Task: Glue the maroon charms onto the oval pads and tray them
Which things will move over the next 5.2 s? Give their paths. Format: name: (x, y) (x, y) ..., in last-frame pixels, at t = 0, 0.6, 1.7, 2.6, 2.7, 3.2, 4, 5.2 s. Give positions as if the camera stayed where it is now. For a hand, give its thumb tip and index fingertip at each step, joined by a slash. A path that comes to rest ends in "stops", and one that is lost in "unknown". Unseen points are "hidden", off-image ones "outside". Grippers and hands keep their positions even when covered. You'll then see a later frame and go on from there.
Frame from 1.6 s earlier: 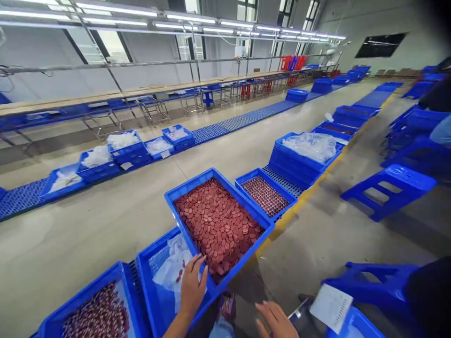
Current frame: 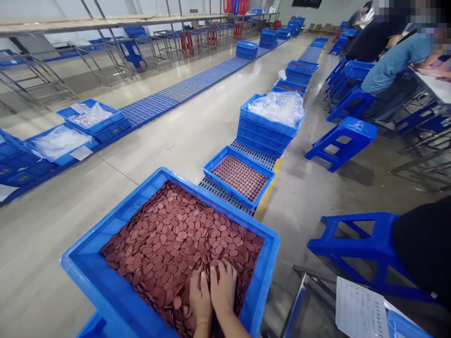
handful of maroon oval pads: (210, 274) (213, 269) (206, 294) hidden hidden hidden hidden hidden
left hand: (204, 272)/(204, 268) (205, 272)/(205, 265) (204, 285)/(202, 279) unknown
right hand: (215, 265)/(219, 259) (215, 262)/(220, 258) (209, 270)/(204, 271) unknown

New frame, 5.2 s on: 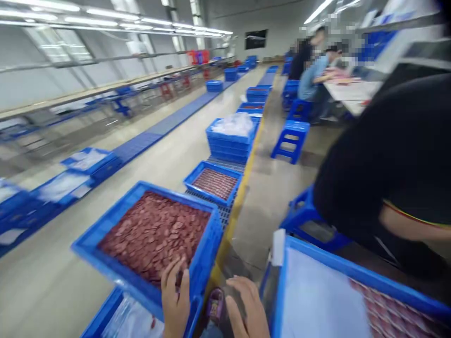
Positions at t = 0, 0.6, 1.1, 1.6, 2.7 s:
left hand: (187, 272)/(187, 261) (166, 236)/(163, 234) (167, 238)/(170, 237) (169, 230)/(173, 228) unknown
right hand: (231, 296)/(228, 284) (181, 226)/(184, 222) (175, 234)/(177, 233) (183, 224)/(182, 224) unknown

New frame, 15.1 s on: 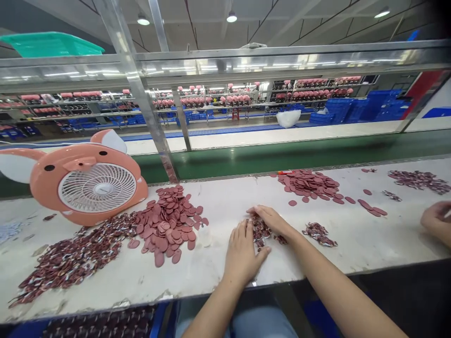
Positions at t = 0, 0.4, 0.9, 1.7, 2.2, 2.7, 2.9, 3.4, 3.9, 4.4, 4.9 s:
handful of maroon charms: (262, 231) (250, 236) (256, 235) stops
small needle-tip glue bottle: (192, 240) (192, 240) (198, 239) (196, 246) (217, 244) (239, 265) (244, 270) (248, 271) (245, 263) (244, 289) (250, 292)
single maroon oval pad: hidden hidden hidden hidden hidden hidden hidden (189, 247) (207, 254) (234, 308) (214, 331)
left hand: (269, 249)/(252, 221) (191, 272)/(193, 259) (161, 265)/(160, 261) (152, 254)/(157, 257) (168, 269)/(167, 261) (189, 240)/(183, 228) (195, 247)/(192, 234) (191, 252)/(192, 242) (204, 259)/(208, 257) (235, 318)/(238, 302) (216, 337)/(217, 319)
right hand: (249, 214)/(248, 212) (236, 234)/(237, 222) (208, 244)/(212, 235) (211, 256)/(215, 245) (231, 258)/(230, 245) (252, 282)/(248, 263) (256, 286)/(251, 270) (259, 287)/(255, 269) (256, 276)/(250, 267) (238, 309)/(245, 295) unknown

